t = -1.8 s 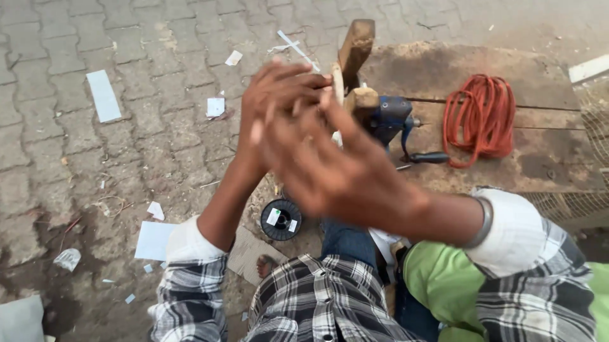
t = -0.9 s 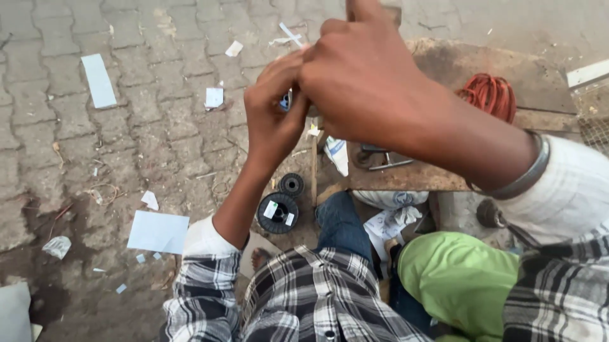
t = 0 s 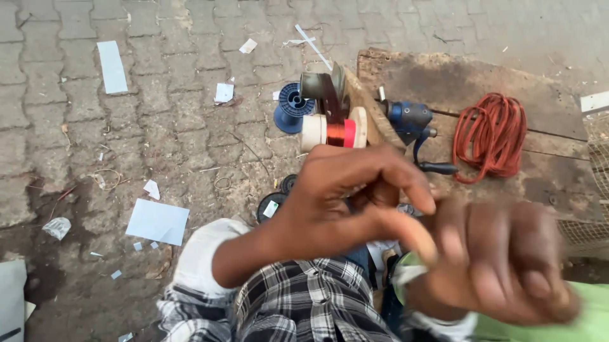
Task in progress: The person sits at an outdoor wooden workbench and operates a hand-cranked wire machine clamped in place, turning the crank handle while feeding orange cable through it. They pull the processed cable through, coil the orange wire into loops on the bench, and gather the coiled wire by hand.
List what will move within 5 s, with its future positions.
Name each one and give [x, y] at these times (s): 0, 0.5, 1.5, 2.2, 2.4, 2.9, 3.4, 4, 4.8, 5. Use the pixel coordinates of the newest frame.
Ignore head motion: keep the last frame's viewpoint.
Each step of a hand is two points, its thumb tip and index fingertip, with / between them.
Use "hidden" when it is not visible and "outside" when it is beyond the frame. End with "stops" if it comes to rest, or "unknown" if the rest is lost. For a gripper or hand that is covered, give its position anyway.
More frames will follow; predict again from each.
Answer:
copper wire coil: [335, 133] [335, 133] [335, 133] [316, 88] [318, 96] [319, 103] [290, 116] [288, 151] [284, 216] [351, 234]
wooden winding frame with two bobbins: [357, 114] [357, 114] [357, 114] [351, 79] [358, 86] [347, 97] stops
left hand: [419, 239]/[418, 204] [399, 119]/[387, 114] [351, 217]/[366, 222] [254, 134]/[267, 141] [263, 140]/[274, 145] [342, 52]/[325, 64] [310, 41]/[293, 62] [315, 149]/[316, 168] [345, 216]/[347, 209] [346, 203]/[344, 202]
right hand: [558, 299]/[537, 299] [476, 265]/[454, 263] [521, 132]/[524, 133] [376, 111]/[380, 111] [380, 114]/[375, 99] [305, 146]/[294, 147] [286, 150]/[284, 142] [333, 184]/[326, 188] [355, 207]/[354, 210] [361, 193]/[360, 198]

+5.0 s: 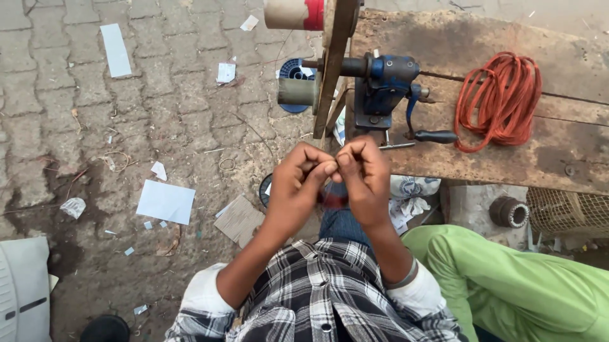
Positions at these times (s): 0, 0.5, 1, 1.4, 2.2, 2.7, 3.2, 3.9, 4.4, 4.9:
copper wire coil: [331, 195] [328, 191] [332, 199] [339, 201] [328, 220] [327, 168] [552, 82] [459, 104] stops
wooden winding frame with two bobbins: [330, 59] [330, 59] [330, 59] [330, 59] [330, 59] [330, 59] [330, 59] [330, 59] [322, 73] [340, 53]
blue crank with black handle: [432, 136] [432, 136] [432, 136] [432, 136] [432, 136] [432, 136] [432, 136] [431, 132] [435, 145] [448, 112]
left hand: [328, 164]/[327, 164] [319, 160]/[331, 152] [342, 171]/[354, 154] [352, 174]/[356, 169] [334, 176]/[341, 173] [250, 141]/[252, 136] [205, 92]/[211, 98] [275, 74]/[292, 88] [300, 188]/[310, 203] [305, 193]/[314, 209]
right hand: [342, 153]/[342, 159] [347, 159]/[337, 152] [353, 164]/[360, 163] [362, 173]/[368, 170] [348, 176]/[350, 177] [369, 220]/[369, 218] [578, 155]/[552, 150] [387, 132]/[410, 112] [406, 133]/[418, 100] [441, 87]/[447, 89]

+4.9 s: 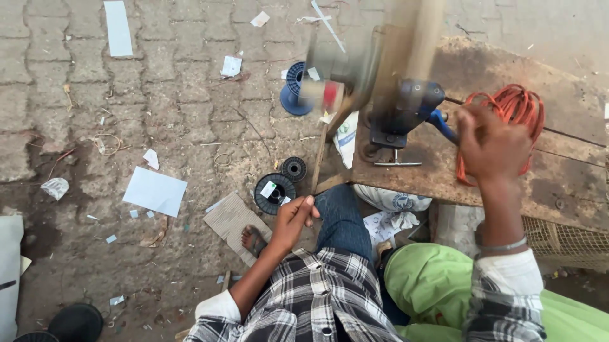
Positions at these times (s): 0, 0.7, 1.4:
wooden winding frame with two bobbins: [376, 66] [358, 89] [355, 92]
blue crank with black handle: [466, 138] [476, 63] [432, 134]
right hand: [461, 112]/[465, 114] [494, 21]/[493, 21] [433, 131]/[436, 122]

